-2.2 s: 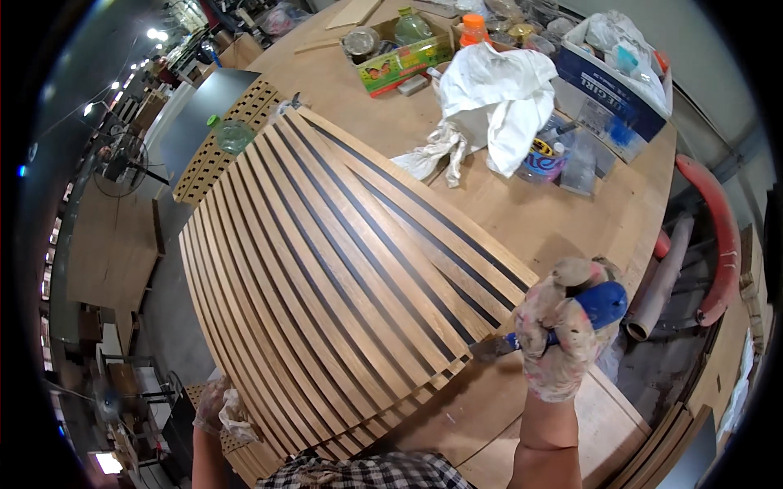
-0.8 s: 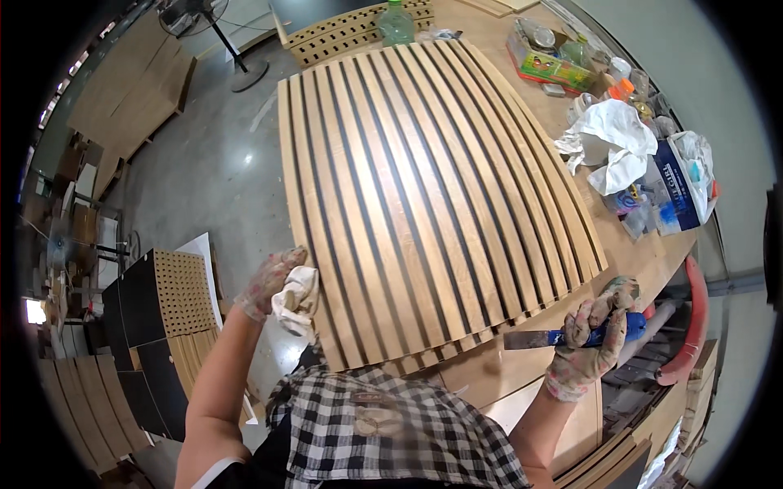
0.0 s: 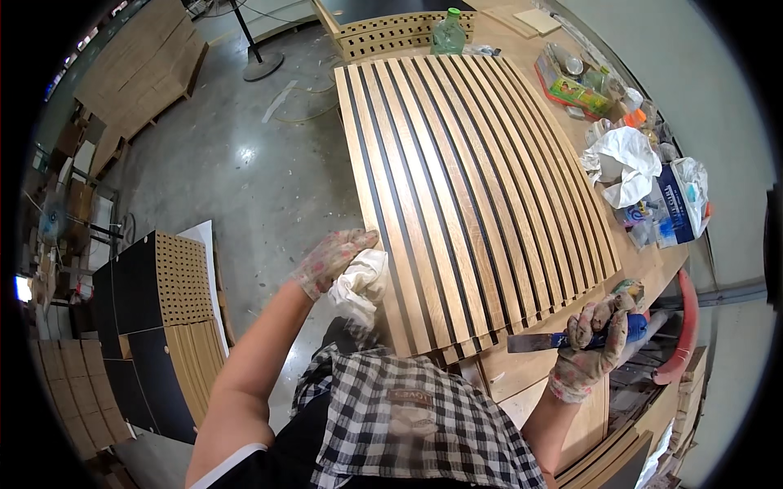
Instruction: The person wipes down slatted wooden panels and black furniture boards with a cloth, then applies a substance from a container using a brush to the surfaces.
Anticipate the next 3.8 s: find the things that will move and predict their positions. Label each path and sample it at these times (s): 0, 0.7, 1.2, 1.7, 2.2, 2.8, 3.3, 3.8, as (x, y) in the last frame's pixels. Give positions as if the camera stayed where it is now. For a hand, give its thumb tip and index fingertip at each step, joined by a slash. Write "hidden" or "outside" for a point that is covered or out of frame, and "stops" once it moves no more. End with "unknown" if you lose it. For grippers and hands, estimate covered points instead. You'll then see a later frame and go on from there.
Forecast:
off-white wiping cloth: (360, 287) (378, 309) (361, 274) (328, 192) (302, 123) (363, 97) (393, 52) (425, 53)
blue-handled scraper: (577, 336) (570, 357) (558, 344) (515, 265) (486, 209) (493, 176) (494, 175) (501, 166)
left hand: (373, 233)/(377, 247) (396, 265)/(394, 278) (379, 231)/(378, 243) (340, 155)/(344, 164) (307, 97)/(314, 108) (397, 151)/(411, 136) (422, 88)/(429, 85) (430, 53)/(435, 43)
right hand: (624, 315)/(623, 298) (615, 334)/(617, 317) (598, 322)/(602, 311) (560, 240)/(569, 237) (533, 188)/(543, 193) (553, 167)/(535, 146) (549, 175)/(530, 156) (546, 173)/(527, 157)

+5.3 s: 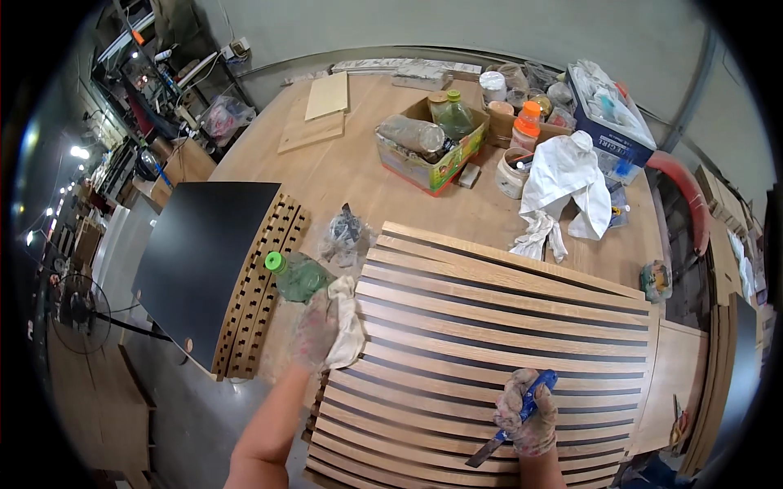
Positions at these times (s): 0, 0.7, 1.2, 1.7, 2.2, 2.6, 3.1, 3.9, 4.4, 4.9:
off-white wiping cloth: (344, 324) (315, 328) (366, 366) (297, 387) (322, 387) (336, 387) (309, 388) (290, 405) (301, 405) (286, 433)
blue-handled scraper: (516, 417) (508, 416) (510, 416) (623, 426) (652, 387) (657, 347) (729, 336) (733, 388) (715, 401) (729, 367)
slatted wooden panel: (483, 367) (483, 367) (483, 367) (483, 367) (498, 384) (503, 381) (532, 373) (553, 310) (548, 299) (486, 316)
left hand: (331, 306)/(326, 296) (310, 289)/(308, 290) (429, 397)/(436, 383) (300, 343)/(301, 349) (329, 344)/(335, 339) (347, 344)/(349, 333) (319, 335)/(317, 342) (260, 352)/(268, 329) (294, 368)/(285, 331) (266, 399)/(275, 384)
right hand: (546, 389)/(524, 376) (537, 382)/(514, 375) (541, 377)/(514, 369) (624, 399)/(621, 390) (653, 361)/(647, 360) (645, 343)/(645, 344) (719, 329)/(720, 323) (742, 367)/(741, 358) (704, 401)/(711, 383) (711, 367)/(719, 344)

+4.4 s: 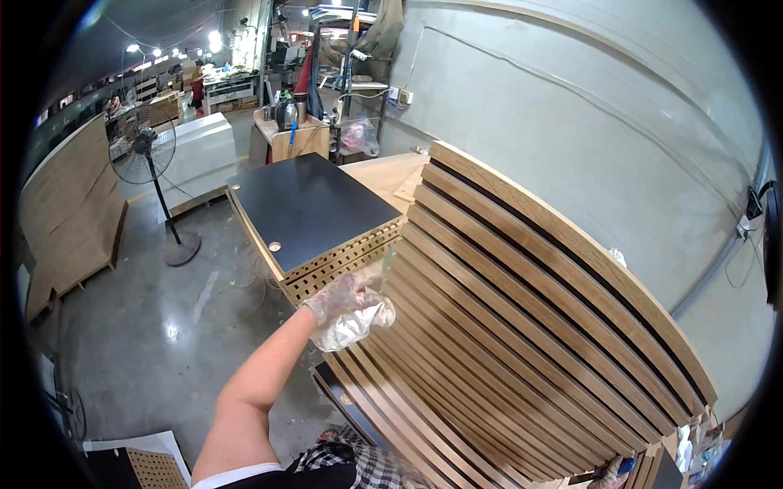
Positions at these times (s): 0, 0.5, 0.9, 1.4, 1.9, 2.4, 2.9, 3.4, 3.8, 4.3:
off-white wiping cloth: (355, 325) (325, 337) (227, 300) (193, 247) (205, 213) (210, 276) (230, 299) (232, 266) (236, 248) (236, 242)
blue-handled scraper: (621, 468) (636, 437) (541, 361) (388, 270) (390, 272) (359, 280) (350, 297) (337, 285) (329, 268) (330, 259)
slatted wooden panel: (526, 336) (493, 328) (367, 293) (283, 253) (281, 232) (265, 228) (278, 230) (282, 214) (301, 207) (304, 207)
left hand: (380, 298)/(385, 279) (344, 303)/(348, 303) (241, 277)/(244, 280) (204, 234)/(204, 235) (209, 189)/(209, 191) (206, 251)/(214, 252) (238, 279)/(246, 283) (235, 242)/(242, 250) (247, 236)/(249, 234) (249, 225)/(249, 229)
right hand: (611, 464)/(619, 455) (619, 431)/(628, 421) (520, 354)/(525, 356) (373, 268)/(380, 273) (378, 267)/(385, 275) (345, 275)/(358, 280) (338, 294)/(348, 298) (321, 273)/(350, 276) (319, 259)/(348, 262) (320, 255)/(340, 260)

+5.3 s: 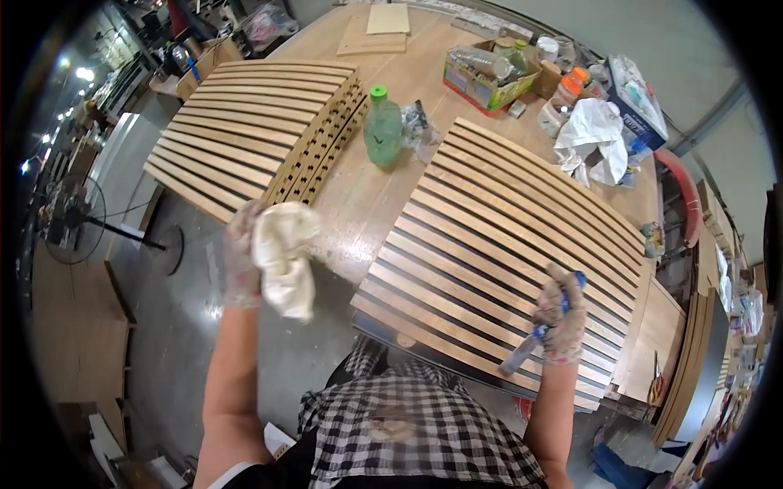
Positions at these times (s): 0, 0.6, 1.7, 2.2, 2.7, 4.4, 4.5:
off-white wiping cloth: (286, 257) (328, 219) (527, 366) (564, 359) (468, 291) (590, 267) (593, 267)
blue-handled scraper: (547, 320) (556, 332) (625, 327) (610, 324) (620, 330) (604, 328) (612, 324)
slatted wooden panel: (502, 257) (502, 257) (538, 283) (540, 277) (550, 278) (562, 264) (570, 264)
left hand: (255, 209)/(267, 205) (330, 222)/(328, 207) (571, 390)/(577, 379) (592, 385)/(598, 377) (499, 299)/(506, 288) (610, 285)/(619, 271) (613, 286)/(621, 274)
right hand: (573, 275)/(551, 268) (587, 302)/(566, 284) (613, 328)/(613, 324) (602, 326)/(601, 319) (612, 328)/(609, 331) (603, 327)/(600, 326) (612, 324)/(606, 324)

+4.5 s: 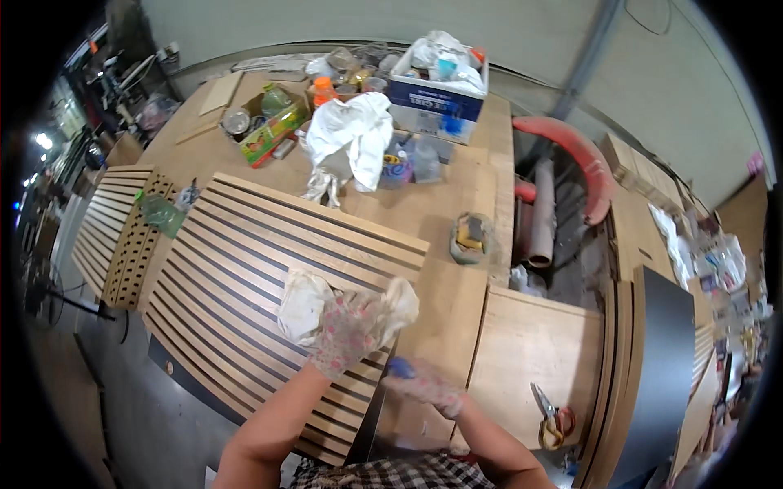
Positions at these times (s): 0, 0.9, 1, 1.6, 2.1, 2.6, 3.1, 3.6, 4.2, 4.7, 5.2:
off-white wiping cloth: (316, 306) (300, 250) (329, 267) (389, 308) (351, 372) (228, 435) (258, 446) (259, 447) (260, 478) (258, 482) (233, 480)
blue-handled scraper: (400, 368) (437, 271) (438, 270) (474, 271) (469, 279) (458, 264) (453, 257) (458, 268) (467, 329) (452, 334) (396, 263)
slatted wooden panel: (279, 306) (297, 286) (300, 286) (296, 279) (296, 279) (291, 299) (279, 318) (263, 320) (267, 341) (268, 337) (267, 323)
left hand: (376, 322)/(380, 306) (352, 252)/(348, 241) (388, 275)/(387, 264) (451, 333)/(456, 316) (373, 395)/(372, 380) (205, 425)/(208, 427) (238, 424)/(244, 433) (243, 424)/(245, 425) (256, 456)/(257, 465) (254, 458)/(251, 472) (215, 445)/(219, 451)
right hand: (390, 369)/(397, 367) (421, 273)/(424, 264) (423, 273)/(424, 266) (459, 279)/(456, 268) (449, 283)/(446, 272) (436, 263)/(437, 251) (434, 262)/(439, 249) (441, 277)/(448, 267) (450, 347)/(467, 341) (436, 353)/(457, 347) (387, 280)/(382, 259)

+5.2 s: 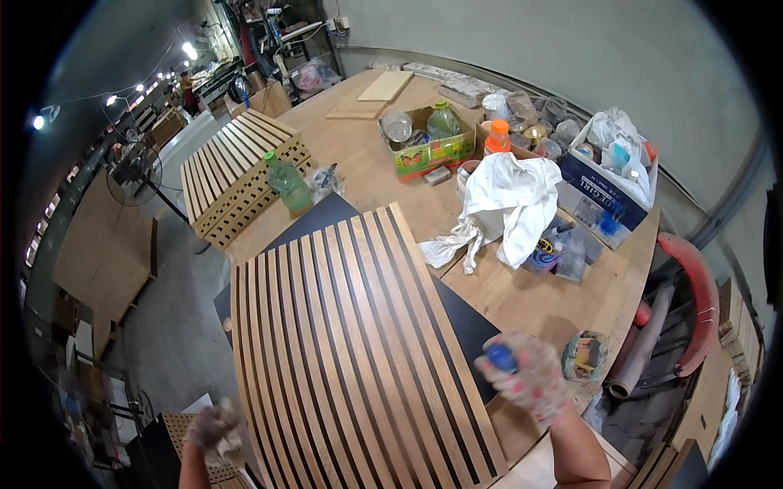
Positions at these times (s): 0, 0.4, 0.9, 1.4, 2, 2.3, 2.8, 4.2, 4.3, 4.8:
off-white wiping cloth: (228, 443) (364, 294) (361, 233) (355, 240) (373, 275) (298, 243) (271, 324) (267, 432) (262, 413) (276, 450)
blue-handled scraper: (503, 359) (469, 430) (467, 437) (462, 438) (474, 433) (470, 425) (479, 419) (509, 392) (506, 390) (520, 385)
slatted wooden panel: (349, 355) (353, 336) (364, 325) (351, 324) (348, 329) (327, 339) (326, 347) (350, 357) (345, 360) (327, 382)
left hand: (231, 409)/(232, 414) (410, 324)/(416, 284) (411, 247)/(407, 212) (414, 251)/(409, 218) (422, 292)/(420, 258) (352, 237)/(340, 211) (332, 333)/(318, 305) (270, 445)/(274, 429) (258, 421)/(261, 409) (280, 422)/(285, 424)
right hand: (486, 372)/(492, 348) (450, 428)/(449, 406) (439, 446)/(441, 428) (440, 442)/(448, 415) (456, 432)/(459, 414) (461, 423)/(459, 408) (475, 415)/(477, 406) (508, 396)/(507, 381) (504, 393)/(504, 378) (523, 390)/(521, 372)

